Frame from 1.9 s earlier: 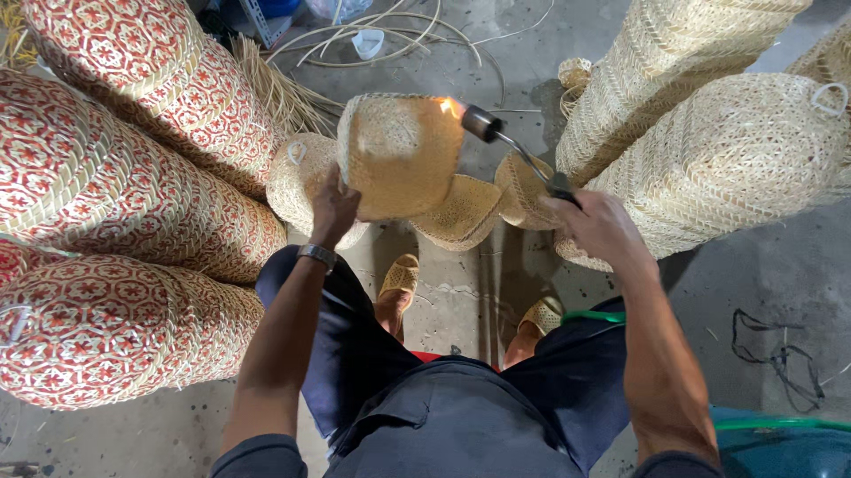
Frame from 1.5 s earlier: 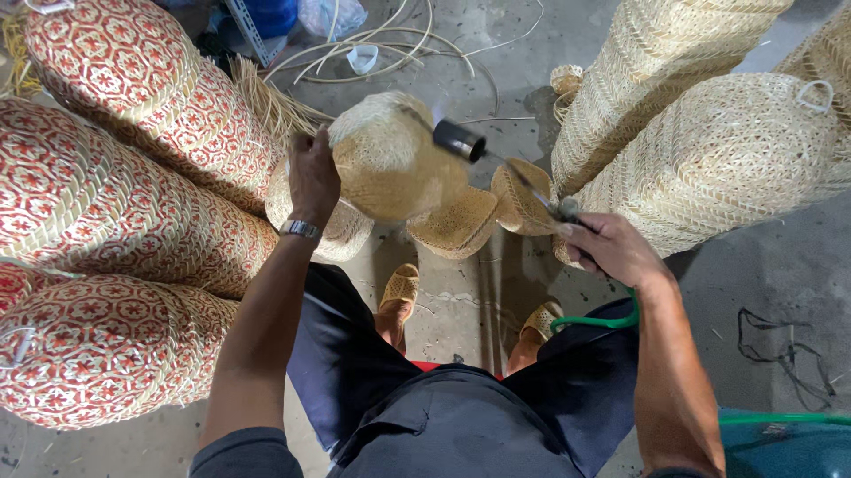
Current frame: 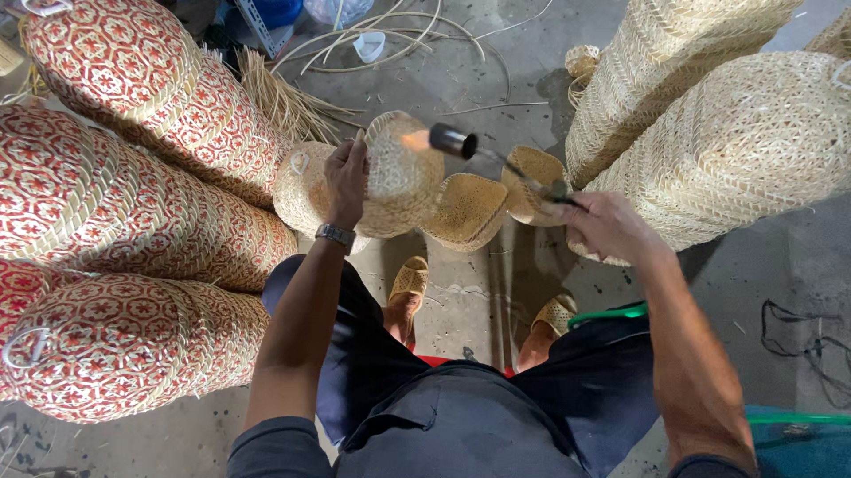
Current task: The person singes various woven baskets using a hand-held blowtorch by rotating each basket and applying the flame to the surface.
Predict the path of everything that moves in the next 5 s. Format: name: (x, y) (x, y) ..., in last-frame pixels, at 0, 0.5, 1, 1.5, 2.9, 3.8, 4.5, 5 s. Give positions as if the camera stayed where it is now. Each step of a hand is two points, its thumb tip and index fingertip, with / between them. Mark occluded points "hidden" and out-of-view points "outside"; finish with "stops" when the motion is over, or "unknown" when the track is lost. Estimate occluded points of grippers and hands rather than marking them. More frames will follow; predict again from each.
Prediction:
gas blowtorch with green hose: (511, 166) (520, 159) (509, 149) (516, 157) (495, 155) (508, 162) (487, 193) (475, 154)
woven straw basket: (394, 175) (380, 173) (369, 161) (351, 158) (362, 140) (358, 133) (345, 114) (378, 141)
left hand: (360, 141)/(366, 158) (322, 136)/(324, 154) (301, 127)/(303, 150) (265, 128)/(280, 135) (298, 147)/(315, 145) (286, 154)/(305, 135) (279, 151)/(297, 129) (330, 145)/(343, 163)
right hand: (554, 213)/(564, 230) (571, 199)/(597, 228) (571, 189)/(584, 213) (590, 194)/(612, 224) (551, 199)/(573, 221) (557, 208)/(571, 228) (535, 227)/(551, 245) (529, 187)/(539, 200)

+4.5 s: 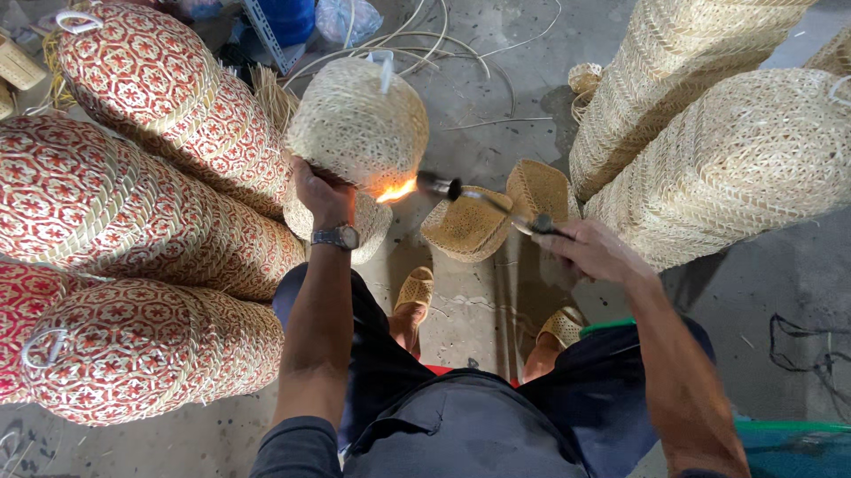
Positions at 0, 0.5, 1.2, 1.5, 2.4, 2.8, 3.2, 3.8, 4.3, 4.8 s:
gas blowtorch with green hose: (495, 204) (483, 166) (582, 120) (592, 109) (594, 101) (605, 105) (592, 116) (582, 106) (556, 139) (486, 189)
woven straw basket: (359, 126) (390, 153) (319, 139) (318, 166) (322, 162) (331, 175) (319, 192) stops
woven straw basket: (465, 224) (465, 224) (465, 224) (465, 224) (465, 224) (465, 224) (465, 224) (451, 233) (382, 144) (353, 95)
left hand: (294, 161)/(312, 141) (343, 156)/(355, 173) (263, 183)/(271, 174) (269, 204)/(278, 207) (332, 163)/(309, 146) (333, 185)/(300, 163) (421, 204)/(410, 191) (477, 268)/(462, 270) (429, 192)/(422, 194) (379, 161)/(366, 152)
right hand: (542, 238)/(557, 256) (536, 198)/(546, 212) (599, 165)/(602, 193) (610, 156)/(610, 174) (598, 136)/(598, 154) (606, 136)/(603, 157) (592, 139)/(589, 155) (589, 152)/(589, 170) (572, 183)/(574, 186) (517, 225)/(524, 220)

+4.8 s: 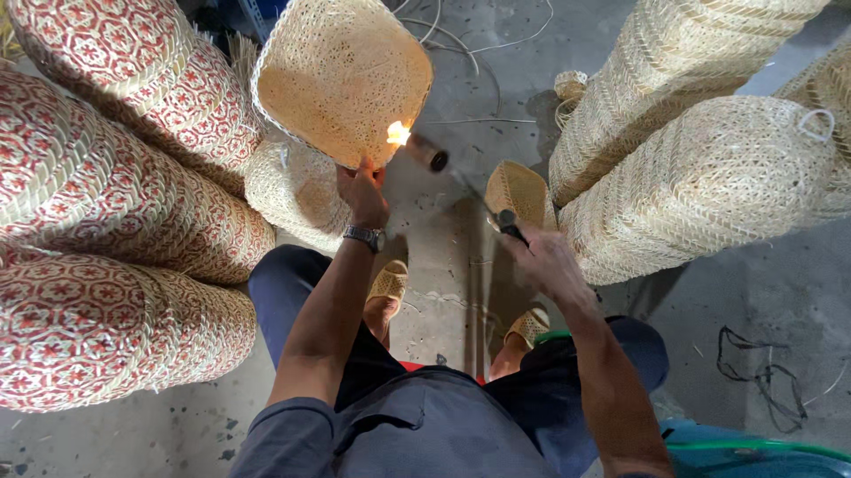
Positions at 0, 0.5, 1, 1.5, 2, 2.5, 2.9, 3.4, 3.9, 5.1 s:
gas blowtorch with green hose: (476, 194) (522, 164) (545, 157) (564, 147) (564, 143) (537, 142) (531, 178) (510, 174) (567, 141) (454, 193)
woven straw basket: (342, 80) (365, 74) (395, 79) (416, 104) (436, 130) (453, 144) (462, 148) (460, 143) (483, 188) (439, 149)
left hand: (366, 153)/(352, 142) (362, 152)/(355, 141) (362, 144)/(361, 145) (360, 155)/(355, 154) (364, 157)/(366, 151) (382, 164)/(383, 157) (393, 168)/(392, 166) (420, 192)/(422, 190) (464, 253)/(453, 240) (391, 195)/(387, 181)
right hand: (505, 234)/(512, 228) (542, 216)/(550, 210) (564, 211)/(575, 216) (581, 197)/(593, 214) (579, 189)/(589, 199) (558, 196)/(558, 200) (542, 214)/(556, 219) (535, 219)/(547, 224) (557, 209)/(567, 214) (479, 233)/(491, 236)

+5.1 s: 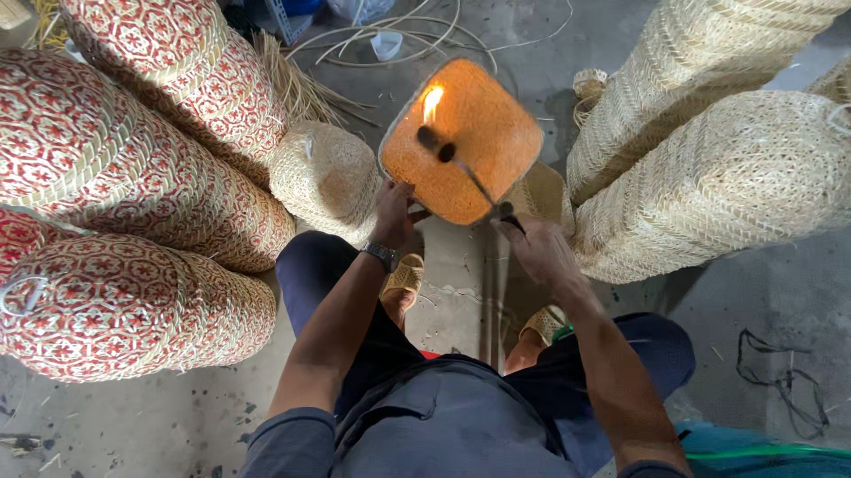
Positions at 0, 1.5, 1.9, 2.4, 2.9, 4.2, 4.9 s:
gas blowtorch with green hose: (476, 182) (487, 155) (485, 175) (465, 186) (496, 187) (554, 171) (553, 179)
woven straw basket: (460, 141) (418, 118) (407, 109) (407, 104) (382, 92) (396, 123) (403, 145)
left hand: (411, 185)/(408, 171) (389, 176)/(369, 162) (386, 174)/(366, 156) (383, 172)/(364, 152) (358, 157)/(345, 148) (330, 109)/(331, 100) (400, 93)/(397, 86)
right hand: (500, 222)/(511, 226) (499, 191)/(510, 191) (504, 210)/(519, 215) (494, 216)/(506, 222) (527, 229)/(535, 236) (583, 211)/(587, 244) (584, 218)/(593, 251)

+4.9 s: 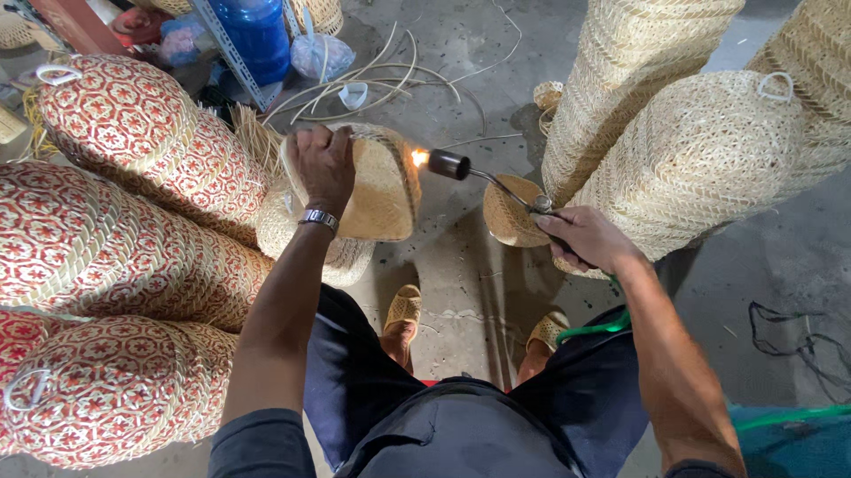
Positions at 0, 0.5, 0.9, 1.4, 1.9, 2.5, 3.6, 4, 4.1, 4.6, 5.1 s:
gas blowtorch with green hose: (503, 187) (489, 193) (485, 190) (502, 172) (524, 162) (514, 152) (522, 160) (529, 155) (525, 145) (496, 170) (478, 190)
woven straw basket: (362, 182) (379, 172) (395, 187) (393, 193) (372, 181) (358, 178) (329, 129) (349, 152) (355, 160) (344, 157) (345, 155)
left hand: (349, 136)/(345, 130) (372, 155)/(361, 145) (376, 179)/(381, 171) (352, 182)/(357, 184) (305, 168)/(312, 168) (281, 167)/(284, 162) (268, 169)/(283, 155) (272, 170)/(278, 162) (276, 172)/(279, 163) (275, 181)/(286, 172) (299, 186)/(307, 175)
right hand: (539, 218)/(554, 247) (524, 224)/(532, 245) (521, 220)/(542, 245) (543, 202)/(566, 233) (565, 186)/(577, 212) (567, 171)/(595, 205) (563, 188)/(575, 215) (566, 179)/(577, 209) (562, 170)/(573, 196) (545, 192)/(559, 220) (522, 224)/(535, 248)

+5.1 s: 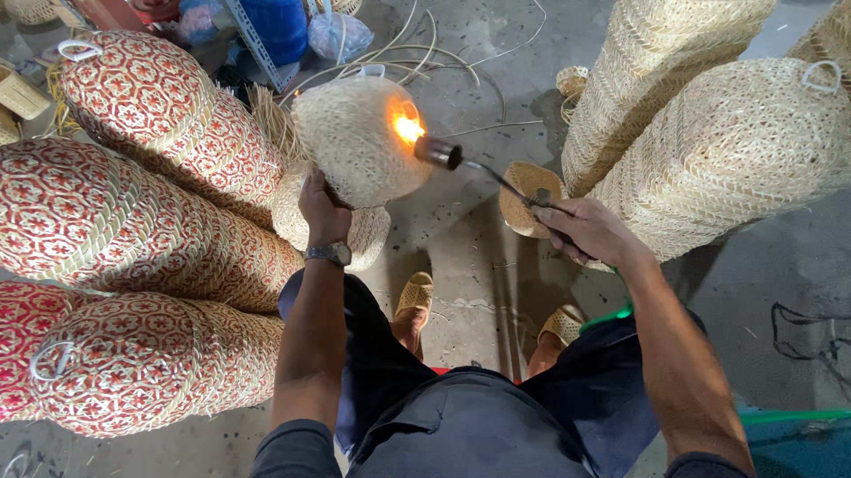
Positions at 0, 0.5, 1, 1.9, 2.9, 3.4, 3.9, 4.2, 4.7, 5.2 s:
gas blowtorch with green hose: (497, 178) (480, 154) (483, 193) (468, 148) (557, 126) (683, 147) (676, 145) (671, 143) (642, 95) (637, 93)
woven straw basket: (362, 139) (384, 143) (352, 142) (380, 126) (295, 161) (295, 183) (310, 162) (315, 163) (324, 157) (348, 159)
left hand: (315, 169)/(323, 158) (352, 174)/(361, 164) (326, 167)/(338, 154) (338, 151)/(345, 143) (286, 214)/(278, 205) (286, 234)/(286, 229) (339, 188)/(293, 165) (324, 172)/(311, 157) (322, 162)/(297, 142) (510, 185)/(488, 176)
right hand: (541, 214)/(553, 239) (521, 194)/(534, 218) (522, 225)/(537, 242) (519, 187)/(520, 192) (588, 167)/(585, 182) (660, 112)/(652, 132) (675, 105)/(661, 121) (657, 109)/(646, 123) (646, 121)/(640, 144) (646, 140)/(638, 159)

